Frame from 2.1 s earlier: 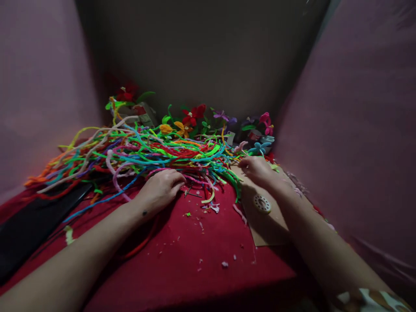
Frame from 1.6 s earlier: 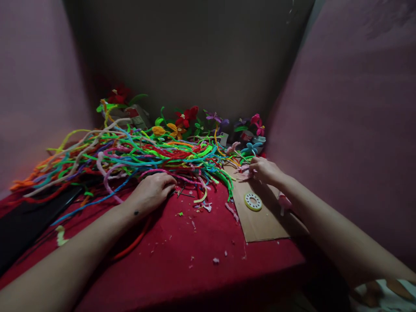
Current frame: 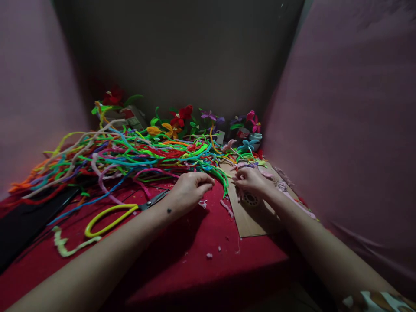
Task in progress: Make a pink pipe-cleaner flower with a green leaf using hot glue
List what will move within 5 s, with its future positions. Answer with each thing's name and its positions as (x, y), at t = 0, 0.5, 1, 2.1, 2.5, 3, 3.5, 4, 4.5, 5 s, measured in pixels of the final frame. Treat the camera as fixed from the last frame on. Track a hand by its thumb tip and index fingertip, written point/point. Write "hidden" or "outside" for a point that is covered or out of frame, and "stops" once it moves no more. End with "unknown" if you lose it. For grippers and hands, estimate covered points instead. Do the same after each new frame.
pink hot glue gun: (287, 193) (287, 193) (287, 193) (287, 193) (287, 193) (285, 194) (296, 189) (278, 158) (231, 170) (231, 176)
pink pipe-cleaner petal: (236, 184) (228, 192) (222, 192) (221, 198) (217, 199) (217, 190) (211, 186) (202, 174) (188, 172) (190, 176)
pink pipe-cleaner petal: (237, 185) (230, 195) (230, 194) (225, 197) (226, 196) (215, 201) stops
left hand: (213, 185)/(217, 188) (228, 193)/(226, 197) (225, 197)/(225, 197) (230, 200)/(225, 208) (228, 197)/(220, 207) (222, 194)/(217, 200) (218, 189)/(213, 195) (206, 179)/(204, 179) (192, 179)/(193, 178) (196, 182)/(194, 182)
right hand: (235, 179)/(239, 183) (229, 182)/(231, 186) (232, 184)/(233, 184) (229, 189)/(231, 187) (225, 190)/(228, 195) (283, 190)/(282, 177) (292, 197)/(291, 190) (273, 169)/(278, 170) (225, 183)/(225, 186) (224, 186)/(222, 187)

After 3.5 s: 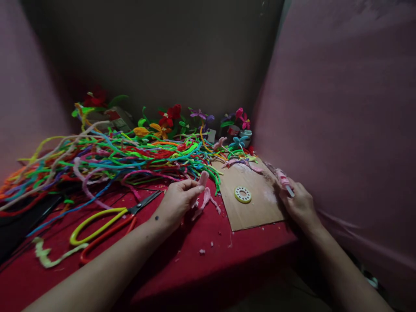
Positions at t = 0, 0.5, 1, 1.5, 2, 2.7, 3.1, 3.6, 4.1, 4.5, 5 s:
pink hot glue gun: (285, 182) (261, 153) (218, 167) (217, 173) (215, 175) (217, 176) (212, 175) (213, 176) (212, 176) stops
pink pipe-cleaner petal: (202, 185) (191, 174) (178, 172) (179, 176) (182, 177) stops
left hand: (208, 187)/(203, 193) (195, 178)/(194, 178) (182, 179)/(183, 177) (187, 181)/(184, 182) (188, 183)/(188, 186) (189, 183)/(191, 186) (189, 185)/(191, 188) (188, 185)/(189, 188) (188, 183)/(189, 187) stops
right hand: (281, 190)/(280, 183) (258, 164)/(263, 164) (214, 180)/(215, 184) (214, 184)/(212, 184) (211, 186)/(203, 171) (213, 187)/(214, 194) (209, 185)/(200, 170) (211, 185)/(202, 170) (211, 185)/(201, 170) stops

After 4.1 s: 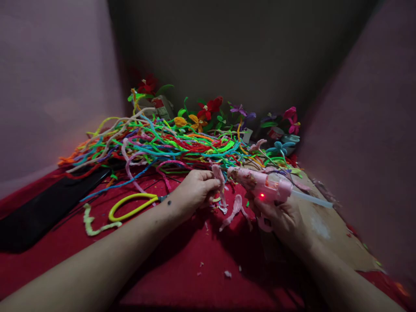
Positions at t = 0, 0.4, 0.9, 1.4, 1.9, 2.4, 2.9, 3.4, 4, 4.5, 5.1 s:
left hand: (223, 184)/(223, 189) (223, 185)/(223, 190) (225, 183)/(224, 188) (222, 180)/(220, 186) (224, 180)/(220, 186) (221, 179)/(220, 183) (223, 178)/(221, 184) (225, 180)/(222, 186) (222, 175)/(220, 182) (224, 178)/(221, 185) (223, 173)/(218, 183)
right hand: (255, 196)/(243, 174) (254, 196)/(242, 172) (255, 196)/(242, 174) (255, 194)/(243, 174) (254, 198)/(243, 175) (256, 195)/(244, 175) (256, 197)/(245, 189) (255, 198)/(246, 175) (255, 197)/(242, 175) (255, 198)/(245, 175) (257, 198)/(247, 200)

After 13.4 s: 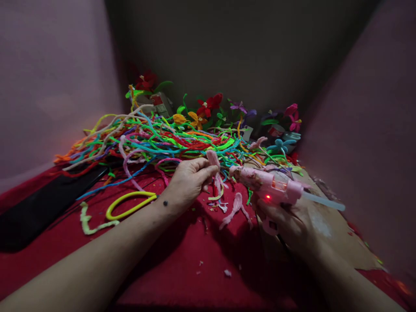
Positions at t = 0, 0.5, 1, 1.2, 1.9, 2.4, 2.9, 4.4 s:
pink hot glue gun: (271, 188) (271, 187) (320, 216) (318, 220) (332, 227) stops
pink pipe-cleaner petal: (214, 165) (210, 161) (212, 166) (212, 166) (213, 164) (212, 164) (214, 165) (226, 172)
pink pipe-cleaner petal: hidden hidden (301, 182) (301, 182) (301, 182) (302, 181) (318, 178) (246, 175)
left hand: (221, 168)/(216, 178) (216, 162)/(213, 173) (219, 168)/(217, 174) (219, 168)/(217, 175) (221, 169)/(217, 173) (223, 166)/(216, 174) (223, 168)/(217, 176) (231, 177)/(223, 184)
right hand: (260, 198)/(250, 192) (259, 196)/(245, 174) (320, 222)/(318, 212) (327, 227)/(321, 215) (242, 197)/(239, 195) (292, 173)/(293, 170) (306, 167)/(309, 165) (242, 170)/(244, 178)

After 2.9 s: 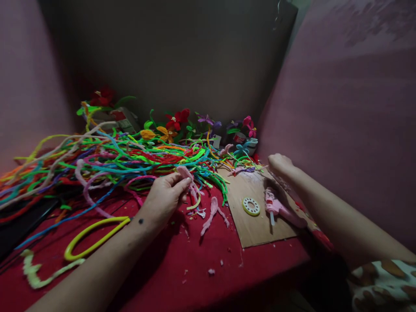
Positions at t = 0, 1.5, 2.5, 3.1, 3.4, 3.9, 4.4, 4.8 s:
pink pipe-cleaner petal: (187, 178) (199, 182) (201, 185) (202, 185) (202, 185) (202, 185) (197, 181) (198, 182)
pink pipe-cleaner petal: (273, 173) (214, 183) (211, 185) (209, 185) (209, 185) (209, 185) (204, 181) (205, 182)
left hand: (196, 179)/(191, 187) (203, 185)/(197, 194) (205, 188)/(198, 199) (204, 189)/(198, 197) (204, 190)/(199, 198) (207, 190)/(199, 199) (204, 186)/(198, 193) (208, 185)/(200, 193)
right hand: (265, 166)/(266, 163) (212, 178)/(215, 184) (211, 183)/(205, 186) (210, 184)/(205, 190) (209, 184)/(205, 191) (208, 182)/(205, 191) (205, 186)/(205, 190) (201, 193)/(205, 193)

